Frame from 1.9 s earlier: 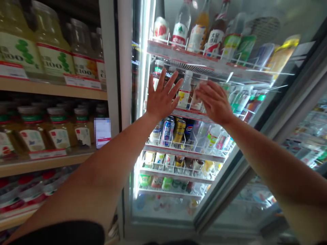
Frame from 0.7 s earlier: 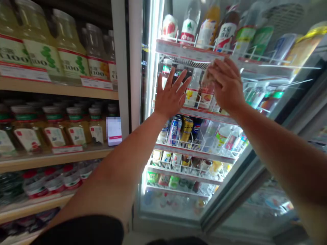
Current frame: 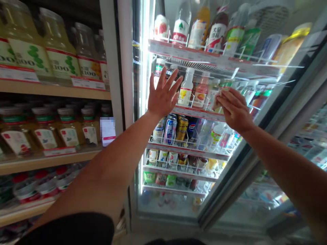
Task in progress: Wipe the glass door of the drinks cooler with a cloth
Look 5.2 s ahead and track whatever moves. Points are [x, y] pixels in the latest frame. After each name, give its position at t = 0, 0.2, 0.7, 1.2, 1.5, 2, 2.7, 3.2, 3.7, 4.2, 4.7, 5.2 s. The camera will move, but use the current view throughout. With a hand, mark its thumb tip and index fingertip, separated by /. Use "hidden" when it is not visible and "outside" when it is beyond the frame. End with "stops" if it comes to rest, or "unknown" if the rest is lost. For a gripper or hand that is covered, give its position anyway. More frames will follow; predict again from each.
crumpled white cloth: [220, 99] [236, 92] [236, 115] [231, 124] [227, 114] [211, 98] [189, 84] [182, 93] [179, 93] [183, 99] [170, 86] [159, 92]
left hand: [176, 94]/[183, 77] [177, 95]/[182, 76] [175, 107]/[183, 78] [177, 100]/[182, 76] [178, 101]/[182, 76] [175, 97]/[182, 77] [182, 105]/[188, 90] [184, 120]/[186, 107] [181, 109]/[192, 97] [178, 110]/[194, 107] [171, 106]/[185, 100] [159, 108]/[174, 103]
right hand: [223, 104]/[217, 95] [238, 102]/[234, 89] [239, 119]/[237, 107] [235, 128]/[233, 118] [232, 118]/[228, 106] [215, 106]/[207, 95] [188, 97]/[191, 68] [220, 101]/[221, 85] [222, 104]/[221, 86] stops

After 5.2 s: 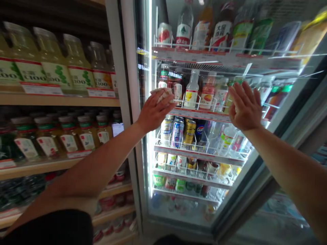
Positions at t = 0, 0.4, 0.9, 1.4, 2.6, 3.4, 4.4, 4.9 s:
crumpled white cloth: [163, 96] [168, 88] [192, 101] [192, 77] [190, 80] [174, 105] [224, 106] [233, 100]
left hand: [164, 112]/[178, 106] [168, 104]/[182, 95] [186, 112]/[204, 108] [192, 97]/[207, 85] [187, 100]/[203, 89] [174, 122]/[188, 116] [231, 131]/[240, 113] [172, 116]/[175, 100]
right hand: [231, 104]/[228, 87] [231, 104]/[229, 87] [231, 105]/[228, 87] [231, 105]/[229, 88] [230, 106]/[229, 88] [231, 106]/[229, 89] [222, 117]/[224, 102] [228, 107]/[229, 92]

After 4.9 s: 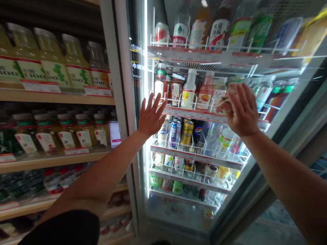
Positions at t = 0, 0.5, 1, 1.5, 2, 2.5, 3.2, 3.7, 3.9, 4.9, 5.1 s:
crumpled white cloth: [228, 99] [214, 132] [211, 131] [191, 117] [179, 116] [167, 117] [182, 110] [182, 127] [196, 115] [225, 134] [247, 130]
left hand: [166, 115]/[168, 99] [167, 121]/[165, 104] [163, 120]/[164, 105] stops
right hand: [224, 108]/[224, 92] [217, 135]/[214, 127] [210, 142]/[205, 133] [190, 133]/[180, 132] [182, 126]/[170, 119] [176, 126]/[162, 120] [183, 124]/[176, 112] [189, 136]/[178, 131] [198, 128]/[189, 120] [228, 145]/[219, 142] [245, 140]/[244, 131]

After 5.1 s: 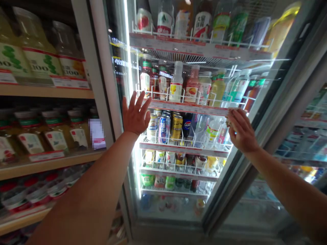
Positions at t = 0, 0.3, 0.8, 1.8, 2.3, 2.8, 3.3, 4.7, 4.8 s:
crumpled white cloth: [230, 118] [238, 125] [247, 121] [185, 118] [170, 117] [157, 123] [164, 139] [154, 144] [153, 144]
left hand: [150, 113]/[150, 98] [148, 113]/[151, 98] [150, 113]/[151, 98] [150, 113]/[151, 98] [151, 113]/[150, 98] [157, 130]/[158, 113] [169, 150]/[173, 140] unknown
right hand: [229, 128]/[228, 118] [236, 133]/[235, 124] [244, 127]/[249, 115] [190, 131]/[182, 123] [173, 132]/[163, 121] [163, 130]/[152, 119] [211, 136]/[211, 124] [214, 138]/[215, 127] [215, 137]/[216, 127]

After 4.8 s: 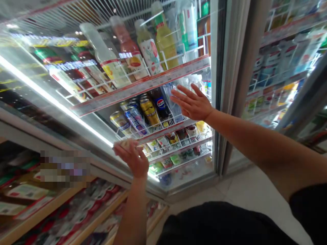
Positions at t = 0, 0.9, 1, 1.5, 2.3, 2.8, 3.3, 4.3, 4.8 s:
crumpled white cloth: [126, 146] [124, 143] [129, 144] [126, 139] [141, 134] [147, 132] [147, 127] [148, 111] [131, 101]
left hand: [137, 148]/[126, 140] [137, 143]/[125, 135] [140, 145]/[132, 136] [139, 141]/[127, 131] [152, 138]/[148, 128] [155, 136]/[158, 128] [157, 129]/[159, 123] [152, 120]/[156, 112] [142, 109]/[140, 99]

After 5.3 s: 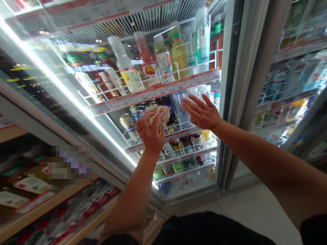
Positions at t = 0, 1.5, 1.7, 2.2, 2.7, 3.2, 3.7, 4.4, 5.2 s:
crumpled white cloth: [157, 115] [146, 146] [127, 142] [113, 148] [99, 147] [98, 139] [139, 131] [153, 108] [182, 118]
left hand: [162, 122]/[164, 114] [148, 148]/[150, 142] [134, 145]/[133, 140] [123, 151]/[117, 146] [111, 153]/[97, 145] [109, 142]/[94, 136] [142, 133]/[141, 126] [157, 116]/[162, 108] [185, 128]/[191, 119]

